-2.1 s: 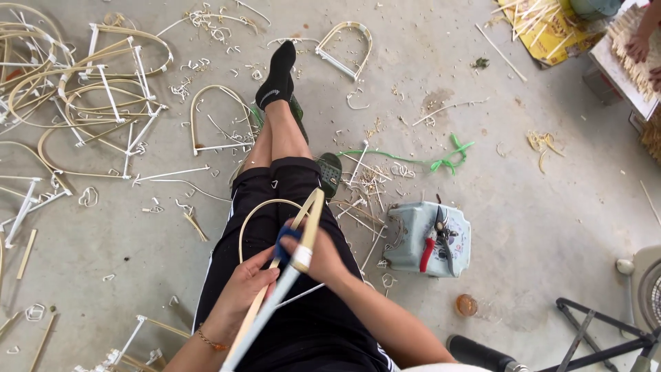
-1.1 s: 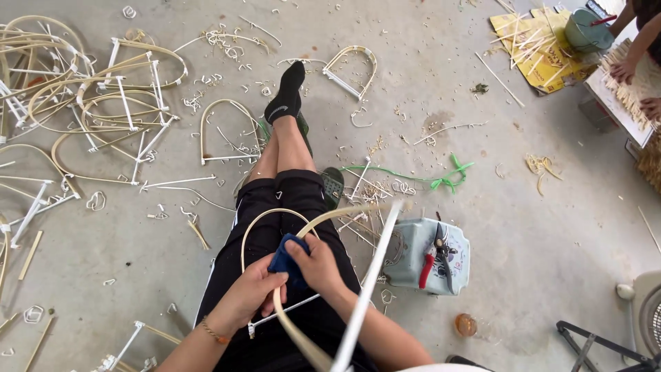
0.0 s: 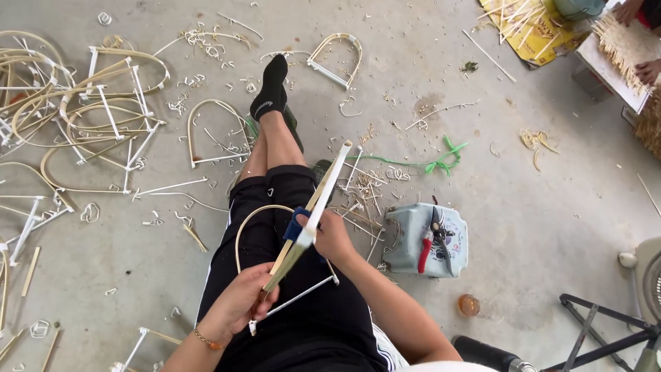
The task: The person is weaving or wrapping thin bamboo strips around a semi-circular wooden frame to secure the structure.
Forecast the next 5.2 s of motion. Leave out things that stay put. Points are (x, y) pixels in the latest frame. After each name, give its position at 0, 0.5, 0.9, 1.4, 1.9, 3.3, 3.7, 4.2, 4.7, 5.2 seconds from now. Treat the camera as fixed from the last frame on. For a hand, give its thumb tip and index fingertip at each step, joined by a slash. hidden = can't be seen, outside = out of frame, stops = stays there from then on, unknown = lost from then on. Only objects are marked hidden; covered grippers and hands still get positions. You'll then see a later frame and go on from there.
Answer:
bamboo arch frame with white crossbar: (305, 227) (312, 236) (295, 238) (278, 249) (283, 266) (287, 241) (292, 271) (291, 278) (279, 263) (282, 261)
bamboo arch frame with white crossbar: (281, 258) (281, 258) (281, 258) (281, 258) (281, 258) (281, 258) (289, 279) (291, 280) (277, 266) (280, 262)
blue cloth: (297, 224) (292, 246) (315, 249) (308, 248) (351, 258) (423, 254) stops
left hand: (274, 281)/(286, 269) (276, 282)/(286, 272) (276, 292)/(291, 280) (271, 303)/(278, 298) (248, 307)/(265, 289) (222, 213)/(236, 217) (240, 262)/(251, 259) (256, 283)/(246, 279) (235, 255)/(244, 243) (243, 259)/(248, 245)
right hand: (299, 225)/(303, 218) (299, 224)/(302, 219) (307, 220)/(309, 212) (302, 239)/(307, 220) (332, 240)/(334, 230) (336, 284)/(329, 271) (332, 265)/(330, 252) (330, 273)/(330, 256) stops

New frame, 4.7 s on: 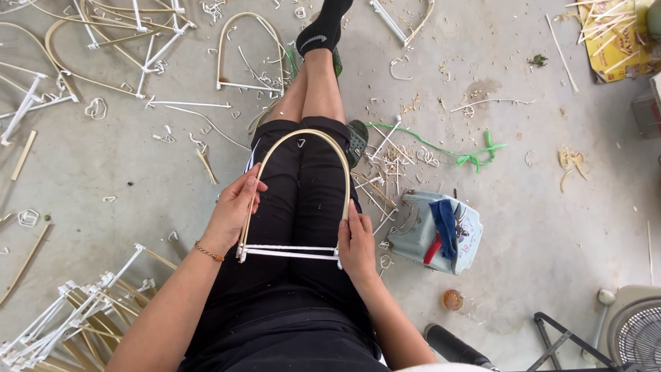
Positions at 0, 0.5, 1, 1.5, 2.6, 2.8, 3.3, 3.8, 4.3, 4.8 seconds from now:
bamboo arch frame with white crossbar: (297, 198) (301, 196) (302, 195) (393, 211) (310, 197) (309, 196) (309, 197) (308, 195) (307, 198) (331, 154)
bamboo arch frame with white crossbar: (295, 200) (300, 197) (300, 195) (300, 193) (309, 200) (308, 198) (309, 198) (309, 196) (307, 198) (331, 158)
left hand: (254, 178)/(262, 167) (262, 184)/(268, 169) (262, 186)/(267, 169) (255, 176)/(266, 166) (261, 176)/(275, 167) (268, 180)/(275, 168) (271, 182)/(276, 169) (271, 182)/(275, 167) (269, 184)/(274, 169) (275, 152)/(282, 128)
right hand: (343, 223)/(352, 201) (344, 222)/(354, 201) (344, 220)/(354, 198) (390, 246)/(406, 209) (358, 214)/(361, 200) (354, 213)/(361, 197) (353, 214)/(361, 196) (352, 213)/(360, 196) (347, 216)/(360, 196) (372, 192)/(373, 182)

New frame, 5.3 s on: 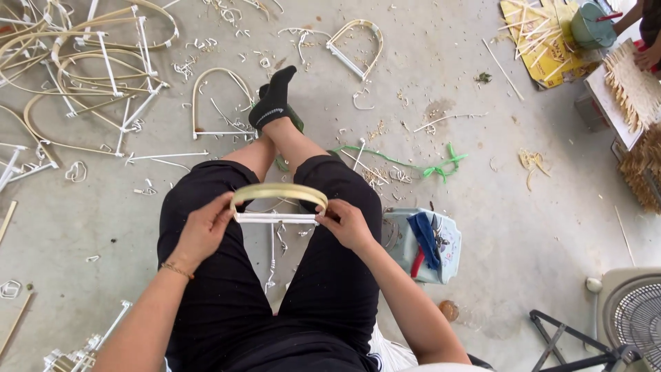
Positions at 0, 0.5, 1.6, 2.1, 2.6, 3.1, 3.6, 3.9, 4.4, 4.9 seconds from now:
bamboo arch frame with white crossbar: (279, 203) (278, 215) (286, 221) (285, 216) (281, 217) (279, 211) (222, 218) (213, 220) (232, 221) (256, 220)
bamboo arch frame with white crossbar: (279, 207) (278, 219) (286, 225) (286, 219) (281, 221) (280, 216) (222, 222) (212, 225) (231, 225) (256, 223)
left hand: (230, 207)/(233, 192) (231, 224)/(233, 210) (262, 217)/(259, 228) (279, 226)/(271, 223) (273, 219)/(276, 207) (261, 221)/(260, 208) (192, 229)/(187, 223) (176, 235)/(168, 230) (195, 237)/(194, 228) (225, 234)/(227, 221)
right hand: (317, 218)/(318, 209) (314, 228)/(321, 220) (316, 217)/(307, 210) (299, 224)/(298, 211) (238, 241)/(226, 214) (283, 219)/(278, 203) (372, 290)/(372, 288) (363, 274)/(364, 268) (357, 283)/(362, 283) (363, 278)/(363, 270)

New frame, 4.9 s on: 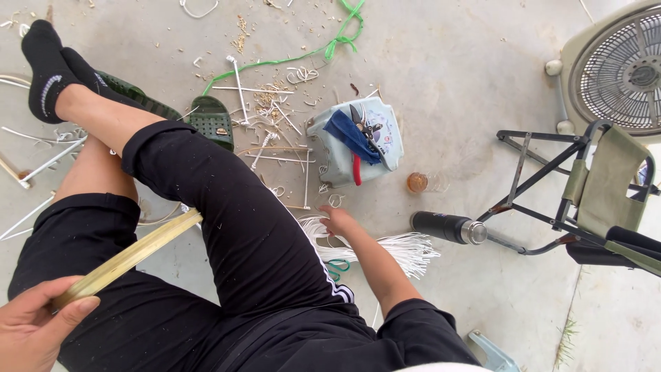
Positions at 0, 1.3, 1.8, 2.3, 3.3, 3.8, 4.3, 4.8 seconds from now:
bamboo arch frame with white crossbar: (128, 259) (109, 263) (119, 275) (105, 289) (122, 303) (112, 307) (124, 305) (116, 306)
bamboo arch frame with white crossbar: (130, 262) (113, 268) (122, 280) (108, 292) (126, 307) (116, 310) (127, 308) (119, 309)
white binding strip: hidden (162, 155) (183, 213) (134, 250) (85, 235) (154, 358) (126, 247) (10, 267)
left hand: (91, 302)/(86, 286) (94, 251)/(81, 225) (118, 279)/(118, 265) (110, 291)/(107, 271) (122, 315)/(115, 293) (124, 303)/(124, 289) (129, 316)/(114, 293) (125, 309)/(119, 296)
right hand: (322, 220)/(320, 210) (299, 50)/(304, 71) (173, 248)/(171, 235) (132, 297)/(120, 312) (147, 253)/(158, 258) (133, 346)/(117, 355) (119, 237)/(140, 240) (142, 320)/(122, 338)

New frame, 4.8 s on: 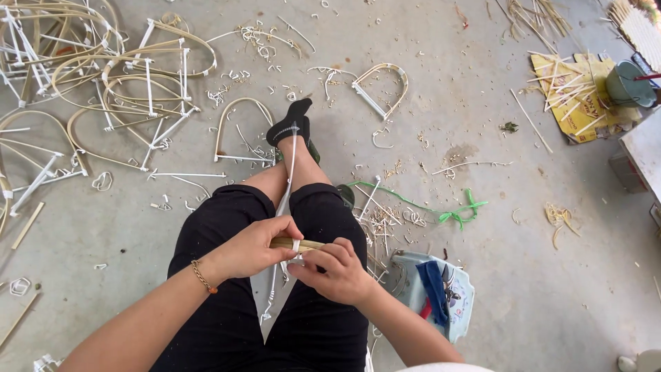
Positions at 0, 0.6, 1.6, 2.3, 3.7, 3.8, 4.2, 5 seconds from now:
white binding strip: (289, 186) (311, 187) (322, 200) (345, 288) (260, 171) (267, 203) (287, 282) (324, 188)
right hand: (307, 265)/(299, 265) (326, 191)/(322, 195) (324, 186)/(324, 202) (310, 232)/(310, 237) (283, 207)/(291, 214) (300, 199)/(303, 199) (285, 270)/(281, 267) (313, 227)/(318, 237)

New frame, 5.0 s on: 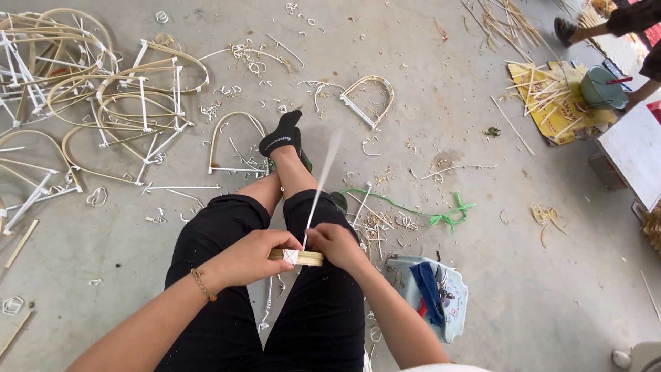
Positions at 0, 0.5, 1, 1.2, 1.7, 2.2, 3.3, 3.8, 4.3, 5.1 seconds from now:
bamboo arch frame with white crossbar: (292, 256) (287, 248) (295, 252) (297, 247) (279, 250) (276, 249) (290, 248) (285, 248) (302, 212) (290, 314)
bamboo arch frame with white crossbar: (292, 260) (287, 251) (295, 255) (296, 250) (280, 253) (276, 252) (291, 252) (285, 251) (305, 213) (290, 317)
white binding strip: (318, 196) (310, 302) (381, 192) (407, 243) (344, 229) (343, 229) (306, 337) (334, 237) (371, 256) (325, 318)
left hand: (290, 267)/(298, 248) (289, 259)/(291, 246) (294, 258)/(295, 240) (297, 257)/(296, 237) (306, 264)/(292, 240) (308, 263)/(292, 241) (291, 240)/(283, 226) (289, 242)/(281, 229) (295, 238)/(308, 235) (296, 274)/(306, 258)
right hand: (309, 234)/(313, 244) (298, 264)/(297, 258) (447, 149)/(439, 139) (425, 173)/(423, 158) (302, 233)/(301, 227) (302, 240)/(301, 234) (363, 270)/(365, 260) (307, 241)/(308, 243) (352, 244)/(344, 235) (331, 314)/(323, 317)

